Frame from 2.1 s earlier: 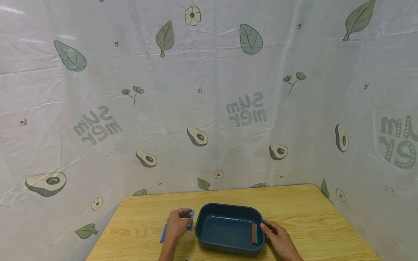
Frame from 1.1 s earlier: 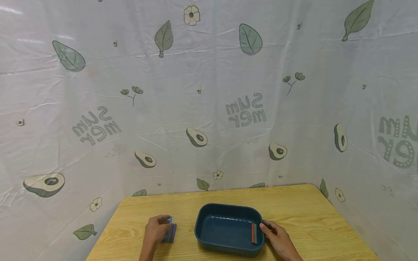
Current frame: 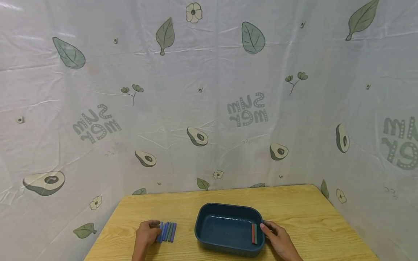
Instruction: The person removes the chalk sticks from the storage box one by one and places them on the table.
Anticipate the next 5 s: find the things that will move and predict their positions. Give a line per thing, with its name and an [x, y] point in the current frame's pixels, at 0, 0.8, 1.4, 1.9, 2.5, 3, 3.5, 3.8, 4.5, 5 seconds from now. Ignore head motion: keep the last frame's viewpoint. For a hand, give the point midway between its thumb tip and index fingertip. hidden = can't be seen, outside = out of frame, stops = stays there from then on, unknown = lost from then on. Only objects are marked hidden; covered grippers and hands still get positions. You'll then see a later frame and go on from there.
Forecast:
left hand: [164, 227] [162, 229] [166, 225] [178, 221] [195, 215] [208, 214] [225, 216] [233, 217] [249, 221] [253, 226]

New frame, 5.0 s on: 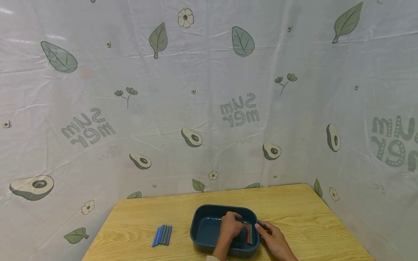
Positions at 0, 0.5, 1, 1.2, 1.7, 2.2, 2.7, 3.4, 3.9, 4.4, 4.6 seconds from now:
red chalk stick: [248, 233] [249, 234] [249, 234] [249, 234] [248, 232] [239, 227] [229, 221] [209, 215] [193, 218] [177, 224] [172, 225]
left hand: [248, 223] [250, 226] [252, 226] [253, 226] [252, 226] [244, 221] [234, 215] [213, 210] [197, 212] [182, 218] [176, 220]

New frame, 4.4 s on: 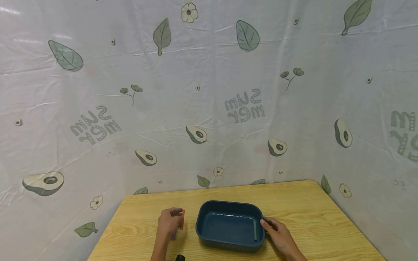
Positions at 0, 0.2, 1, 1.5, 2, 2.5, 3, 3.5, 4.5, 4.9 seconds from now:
red chalk stick: [182, 220] [178, 221] [159, 230] [159, 232] stops
left hand: [187, 214] [181, 216] [162, 225] [162, 228] [162, 227] [169, 219] [188, 209] [209, 204] [243, 214] [251, 216]

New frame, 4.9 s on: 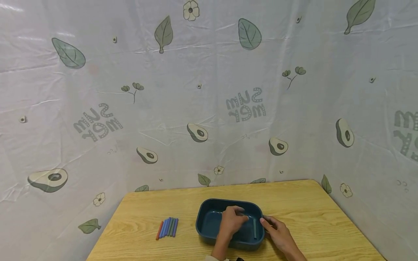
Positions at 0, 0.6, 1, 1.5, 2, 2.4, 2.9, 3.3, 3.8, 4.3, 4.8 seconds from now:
green chalk stick: [255, 228] [255, 228] [254, 229] [254, 228] [256, 227] [256, 226] [254, 223] [254, 222] [245, 215] [230, 211] [215, 209]
left hand: [250, 214] [256, 219] [258, 222] [258, 224] [259, 226] [259, 225] [259, 222] [258, 220] [249, 214] [234, 209] [219, 207]

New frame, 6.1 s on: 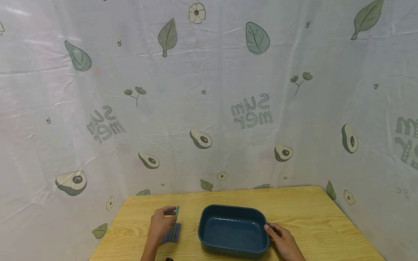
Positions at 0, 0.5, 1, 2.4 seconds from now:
green chalk stick: [176, 214] [163, 218] [160, 221] [159, 231]
left hand: [180, 213] [166, 216] [164, 220] [164, 229]

